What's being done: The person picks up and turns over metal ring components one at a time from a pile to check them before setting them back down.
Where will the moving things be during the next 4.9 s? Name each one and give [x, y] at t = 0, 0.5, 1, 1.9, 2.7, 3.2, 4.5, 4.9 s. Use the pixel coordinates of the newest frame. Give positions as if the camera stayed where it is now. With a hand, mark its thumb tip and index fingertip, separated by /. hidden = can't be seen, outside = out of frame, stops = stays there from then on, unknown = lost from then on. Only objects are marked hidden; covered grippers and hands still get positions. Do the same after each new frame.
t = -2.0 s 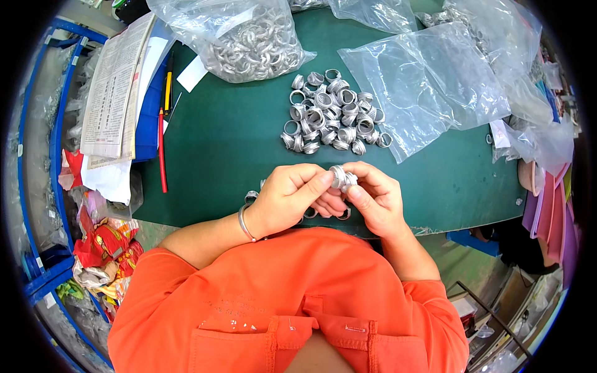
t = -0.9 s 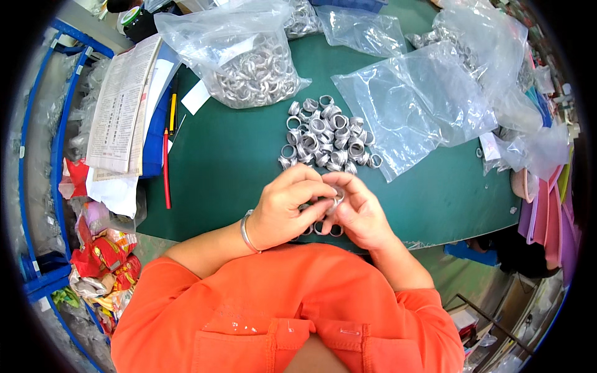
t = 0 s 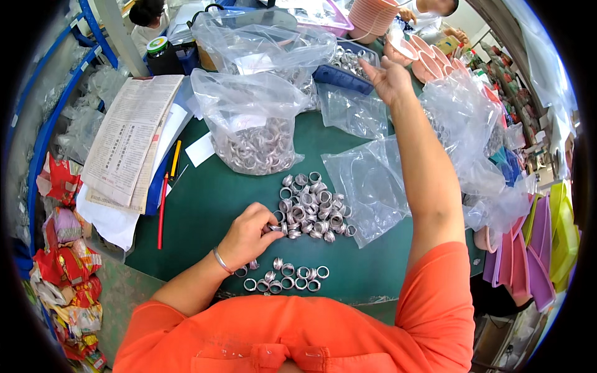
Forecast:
silver metal ring: [274, 228] [276, 228] [300, 251] [305, 255] [308, 264] [309, 261] hidden hidden
silver metal ring: [350, 230] [348, 232] [327, 247] [315, 257] [317, 263] [318, 264] [323, 271] [323, 271]
left hand: [279, 233]/[274, 225] [273, 234]/[267, 232] [298, 264]/[302, 240] [305, 265]/[306, 247] [301, 265]/[314, 238] [309, 272]/[308, 230] [288, 281]/[295, 276] [293, 241]/[294, 232]
right hand: [384, 58]/[374, 58] [355, 232]/[355, 226] [325, 257]/[329, 237] [311, 266]/[317, 249] [310, 269]/[318, 235] [312, 270]/[331, 243] [326, 270]/[326, 264] [327, 246]/[330, 242]

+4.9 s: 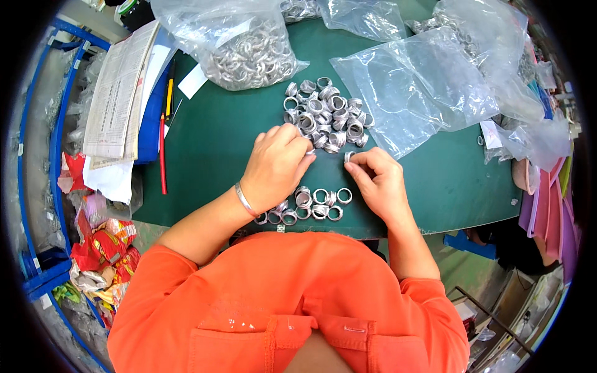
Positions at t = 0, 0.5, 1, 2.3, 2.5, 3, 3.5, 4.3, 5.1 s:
silver metal ring: [310, 151] [323, 169] [326, 175] [322, 178] [323, 178] [321, 176] [315, 167] [301, 154] [328, 166]
silver metal ring: [350, 158] [339, 173] [336, 177] [333, 179] [333, 179] [334, 179] [354, 110] hidden hidden
left hand: [308, 160]/[307, 148] [322, 185]/[325, 160] [315, 167]/[328, 162] [324, 194]/[315, 135] [324, 191]/[315, 138] [321, 191]/[315, 150] [316, 182]/[315, 159] [307, 170]/[299, 143] [306, 168]/[307, 153]
right hand: [350, 165]/[353, 161] [340, 190]/[348, 163] [336, 191]/[340, 167] [348, 176]/[344, 159] [336, 184]/[342, 161] [333, 194]/[354, 160] [352, 125]/[354, 104] [335, 134]/[328, 128] [330, 177]/[327, 170]

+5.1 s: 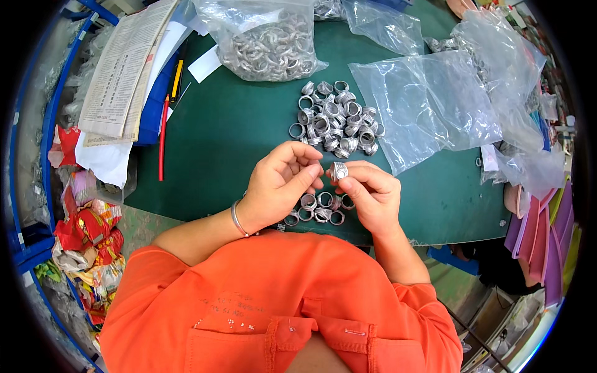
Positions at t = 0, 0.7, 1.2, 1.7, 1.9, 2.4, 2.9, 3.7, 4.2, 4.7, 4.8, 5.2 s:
silver metal ring: [339, 171] [326, 175] [321, 181] [317, 186] stops
silver metal ring: hidden hidden [303, 147] [304, 149] [299, 150] [329, 164] [330, 175] [330, 180] [328, 182] [327, 173] [327, 173] [328, 167]
silver metal ring: hidden hidden [343, 153] [346, 162] [347, 167] [344, 169] [341, 174] [341, 177] [336, 183] [336, 177] [336, 176] [341, 175]
left hand: [316, 170]/[318, 155] [326, 184]/[324, 166] [317, 191]/[319, 185] [301, 153]/[304, 142] [297, 156]/[299, 146] [321, 172]/[326, 156] [323, 173]/[329, 162] [328, 189]/[334, 168] [323, 181]/[318, 159] [322, 184]/[318, 162] [322, 183]/[317, 161] [319, 175]/[320, 156]
right hand: [339, 182]/[337, 175] [344, 177]/[346, 175] [345, 161]/[350, 150] [347, 172]/[354, 166] [346, 178]/[352, 173] [340, 184]/[347, 158] [337, 187]/[344, 164] [338, 191]/[348, 177] [330, 196]/[345, 166] [330, 190]/[347, 165] [330, 191]/[348, 165] [336, 189]/[350, 162]

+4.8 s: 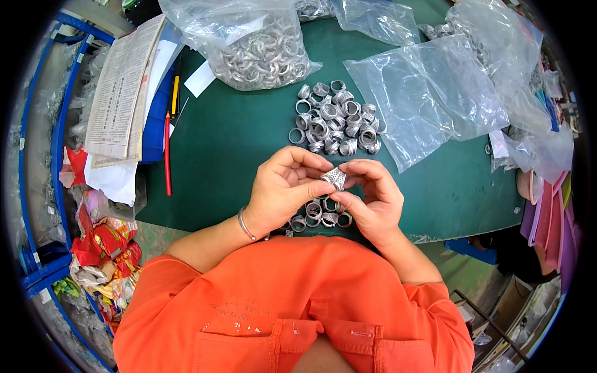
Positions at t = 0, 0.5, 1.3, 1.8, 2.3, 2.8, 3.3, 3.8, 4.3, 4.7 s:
silver metal ring: [329, 176] [330, 170] [322, 197] hidden hidden hidden hidden hidden hidden hidden
silver metal ring: hidden hidden [316, 146] [316, 146] [314, 156] [328, 177] [334, 184] [333, 179] [335, 179] [337, 176]
silver metal ring: hidden hidden hidden hidden [351, 168] [346, 174] [346, 181] stops
left hand: [325, 187]/[318, 165] [321, 180]/[320, 161] [315, 194]/[316, 187] [308, 172]/[312, 164] [313, 166]/[307, 160] [329, 190]/[331, 163] [326, 186]/[334, 167] [329, 193]/[325, 155] [329, 193]/[335, 169] [326, 181]/[334, 166]
right hand: [334, 194]/[350, 166] [340, 191]/[351, 163] [343, 204]/[356, 179] [353, 159]/[360, 152] [353, 177]/[357, 169] [345, 190]/[350, 162] [345, 195]/[349, 169] [346, 196]/[362, 165] [346, 194]/[358, 163] [361, 179]/[354, 169]

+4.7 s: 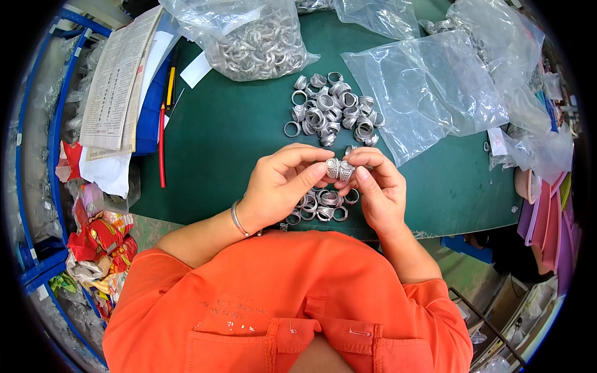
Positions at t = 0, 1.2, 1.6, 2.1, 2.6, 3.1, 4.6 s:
silver metal ring: [333, 168] [335, 180] hidden hidden hidden hidden hidden
silver metal ring: [346, 172] [346, 184] [349, 179] hidden hidden hidden hidden
silver metal ring: [351, 149] [351, 149] [351, 149] [352, 151] [358, 162] [353, 169] [345, 170]
silver metal ring: [327, 139] [327, 139] [327, 139] [329, 140] [334, 155] [334, 164] [328, 168]
left hand: [322, 173]/[330, 158] [324, 189]/[331, 158] [322, 188]/[334, 180] [328, 153]/[330, 142] [332, 168]/[327, 163] [332, 179]/[331, 150] [327, 178]/[329, 153]
right hand: [358, 171]/[351, 161] [349, 193]/[380, 161] [353, 189]/[354, 172] [350, 156]/[356, 154] [354, 176]/[368, 153] [346, 184]/[369, 157] [348, 184]/[365, 153]

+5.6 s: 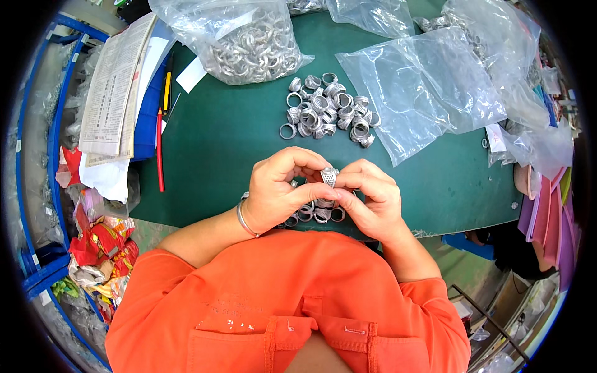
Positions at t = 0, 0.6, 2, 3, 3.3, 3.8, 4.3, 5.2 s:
silver metal ring: hidden hidden hidden [360, 165] [354, 165] [341, 154] [338, 161] [339, 173]
silver metal ring: hidden hidden hidden [315, 122] [316, 129] [322, 146] [323, 159] [325, 176]
left hand: [327, 193]/[323, 167] [327, 185]/[327, 158] [286, 143]/[281, 125] [313, 135]/[310, 127] [311, 141]/[308, 135] [320, 159]/[319, 134] [322, 169]/[323, 143] [323, 179]/[317, 124]
right hand: [335, 193]/[333, 183] [341, 186]/[340, 170] [379, 67]/[375, 64] [361, 177]/[359, 171] [354, 181]/[370, 154] [340, 172]/[359, 142] [336, 177]/[355, 149] [356, 161]/[347, 145]

